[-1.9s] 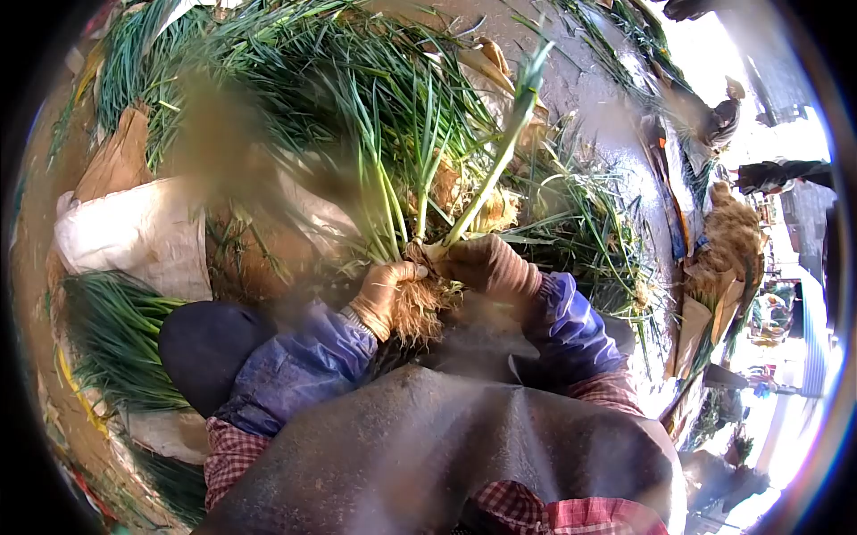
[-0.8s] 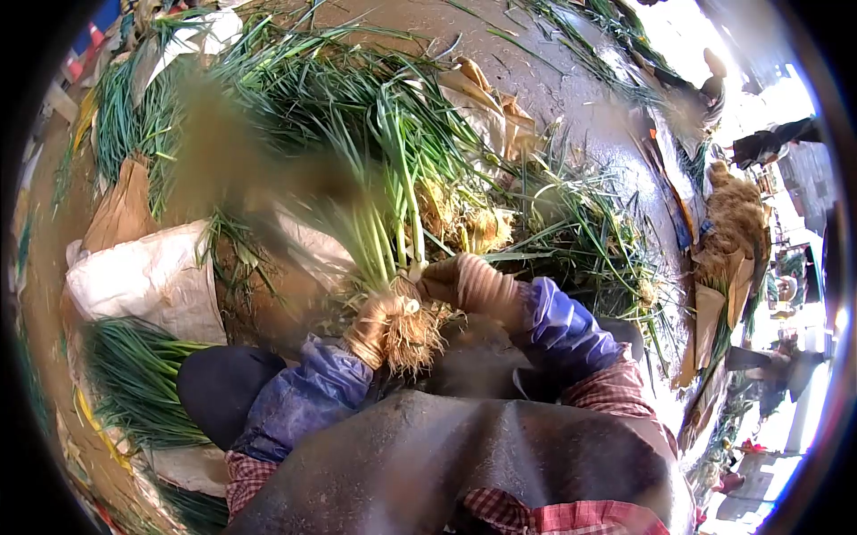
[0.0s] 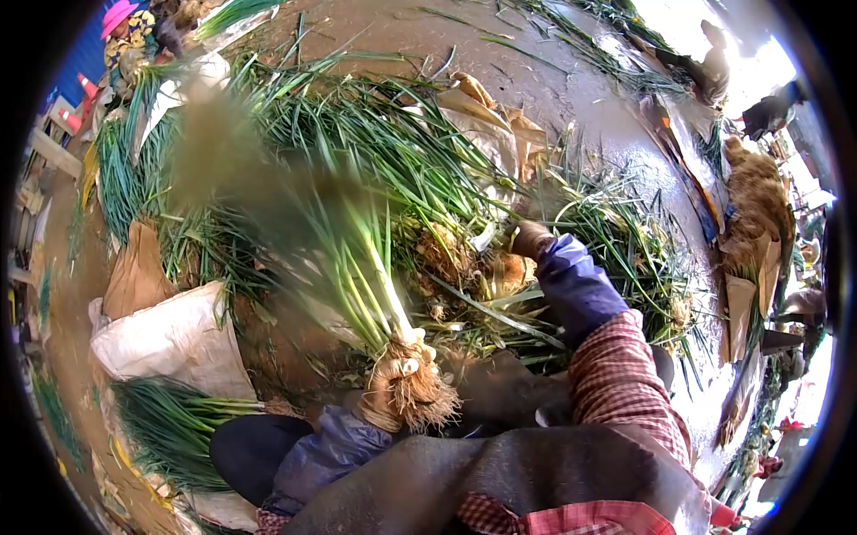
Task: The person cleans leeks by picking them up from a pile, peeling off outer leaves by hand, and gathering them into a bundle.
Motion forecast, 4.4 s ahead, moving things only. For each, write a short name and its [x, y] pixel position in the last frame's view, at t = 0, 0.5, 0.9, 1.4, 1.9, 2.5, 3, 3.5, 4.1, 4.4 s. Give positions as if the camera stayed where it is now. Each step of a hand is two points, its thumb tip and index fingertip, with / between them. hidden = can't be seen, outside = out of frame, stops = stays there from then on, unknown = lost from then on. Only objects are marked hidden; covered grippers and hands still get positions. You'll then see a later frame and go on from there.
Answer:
bundle of leeks with roots: [372, 297] [373, 304] [386, 307] [374, 311] [350, 306] [351, 287] [356, 309] [371, 316] [380, 317] [370, 306]
single thick leek: [380, 274] [386, 282] [398, 280] hidden hidden hidden hidden hidden hidden hidden
thin leek stalk: [475, 198] [480, 186] [470, 270] [631, 212] hidden hidden hidden hidden hidden hidden
small clump of unpeeled leeks: hidden hidden hidden hidden [445, 197] [448, 187] [452, 209] [432, 249] [416, 265] [406, 244]
left hand: [409, 363]/[420, 331] [407, 363]/[422, 334] [423, 366]/[431, 336] [412, 364]/[426, 336] [402, 359]/[406, 333] [400, 363]/[419, 337] [406, 365]/[416, 330] [418, 371]/[429, 337] [422, 364]/[430, 346] [413, 368]/[424, 343]
right hand: [504, 243]/[506, 236] [549, 213]/[549, 224] [471, 311]/[450, 311] [653, 252]/[653, 244] [488, 238]/[496, 217] [490, 246]/[501, 237] [502, 255]/[508, 264] [446, 315]/[427, 304] [452, 279]/[438, 270] [426, 322]/[418, 321]

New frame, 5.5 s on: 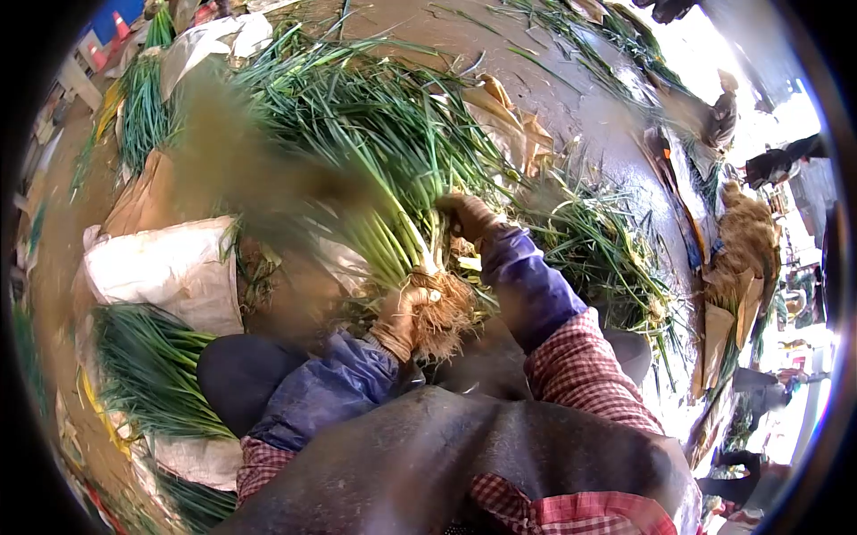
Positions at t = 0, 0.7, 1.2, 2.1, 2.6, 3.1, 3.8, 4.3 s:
right hand: [439, 199]/[438, 206] [534, 219]/[523, 228] [464, 271]/[458, 272] [475, 252]/[469, 252] [486, 223]/[497, 245] [479, 213]/[473, 218] [488, 246]/[482, 238] [444, 225]/[455, 240]

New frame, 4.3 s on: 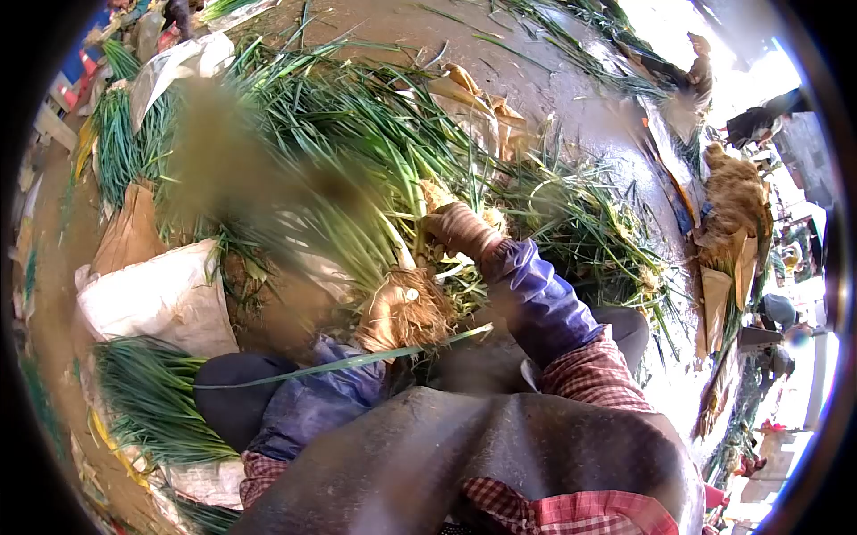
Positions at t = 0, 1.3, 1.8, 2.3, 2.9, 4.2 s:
bundle of leeks with roots: [368, 241] [385, 216] [372, 239] [366, 241] [381, 245] [392, 235]
left hand: [409, 293]/[421, 271] [405, 293]/[417, 295] [408, 295]/[423, 278] [409, 292]/[421, 275] [414, 296]/[424, 284] [406, 270]/[432, 270]
right hand: [416, 222]/[430, 235] [412, 246]/[423, 231] [414, 228]/[404, 230] [444, 220]/[440, 223] [441, 256]/[431, 262] [432, 292]/[424, 262]

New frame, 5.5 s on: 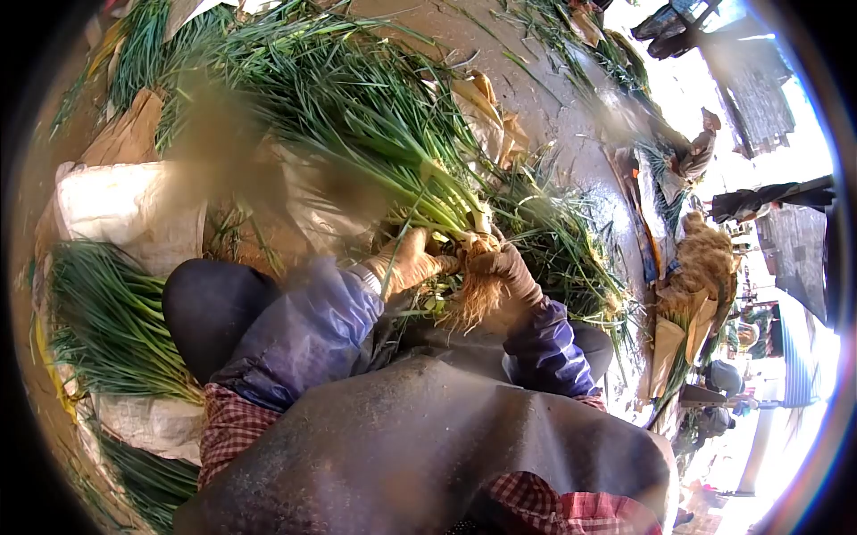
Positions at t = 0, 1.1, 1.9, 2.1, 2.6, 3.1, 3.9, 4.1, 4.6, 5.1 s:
bundle of leeks with roots: [428, 198] [417, 205] [403, 163] [367, 143] [396, 158] [372, 164] [357, 182] [372, 189] [376, 196] [375, 188]
left hand: [451, 255]/[443, 231] [389, 166]/[431, 165] [386, 127]/[396, 128] [351, 124]/[356, 122] [369, 130]/[376, 133] [378, 144]/[381, 146] [346, 134]/[367, 130] [340, 149]/[385, 144] [366, 155]/[384, 162] [369, 149]/[392, 150]
right hand: [476, 265]/[465, 229] [476, 307]/[454, 226] [452, 235]/[467, 195] [538, 250]/[582, 231] [452, 291]/[448, 249] [532, 320]/[512, 294] [538, 347]/[529, 346] [501, 310]/[473, 240] [415, 306]/[408, 283] [426, 292]/[419, 260]

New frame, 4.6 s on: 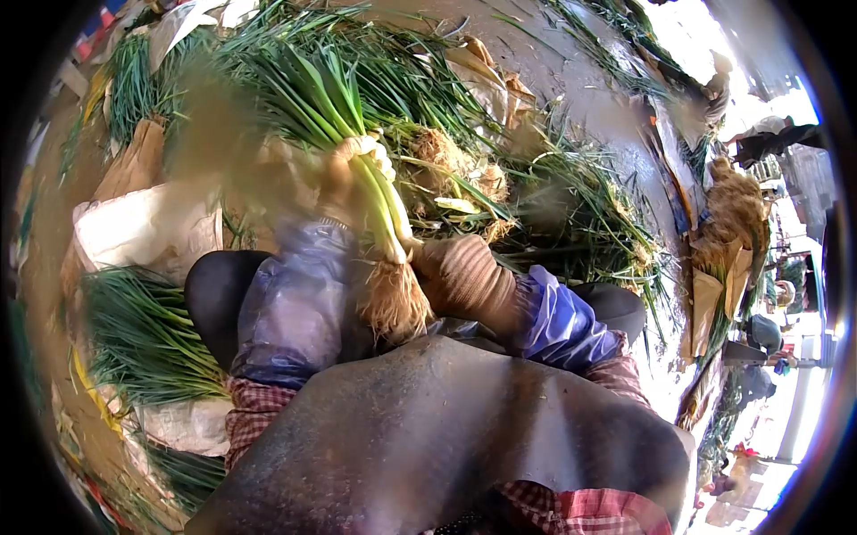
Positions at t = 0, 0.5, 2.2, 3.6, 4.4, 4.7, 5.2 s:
bundle of leeks with roots: [364, 171] [357, 163] [538, 112] [383, 135] [413, 197] [416, 217] [402, 208]
left hand: [350, 134]/[371, 138] [345, 128]/[368, 123] [392, 158]/[403, 162] [388, 159]/[434, 170] [425, 293]/[425, 290] [433, 297]/[440, 286] [426, 279]/[434, 265]
right hand: [417, 275]/[407, 253] [418, 258]/[404, 226] [689, 99]/[689, 74] [452, 198]/[464, 141] [466, 223]/[472, 189] [470, 222]/[476, 216] [630, 171]/[622, 174]

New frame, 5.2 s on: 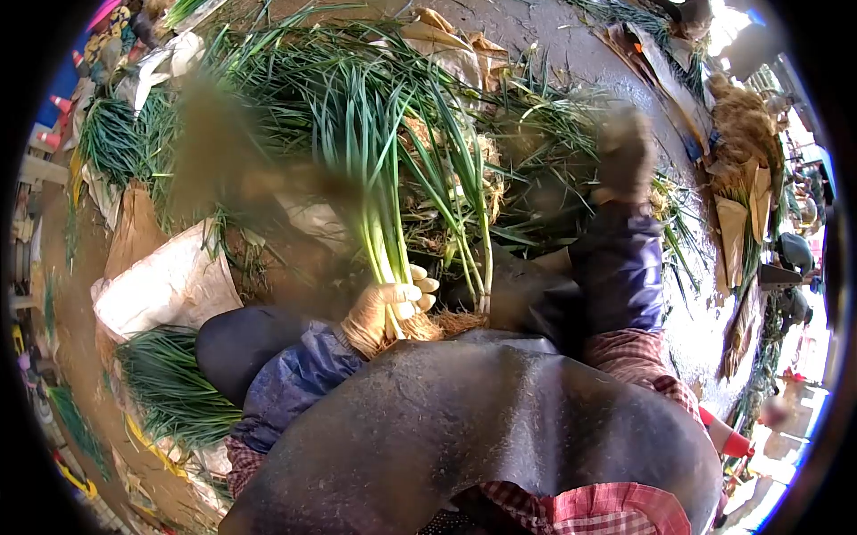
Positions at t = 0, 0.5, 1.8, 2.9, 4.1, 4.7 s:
bundle of leeks with roots: [375, 221] [379, 213] [70, 406] [184, 380] hidden hidden
large heap of unpeeled leeks: [341, 107] [341, 107] [341, 107] [341, 107] [349, 121] [357, 119]
right hand: [618, 117]/[611, 122] [481, 250]/[475, 264] [359, 248]/[344, 252] [389, 199]/[384, 191] [424, 105]/[436, 99] [333, 113]/[345, 91]

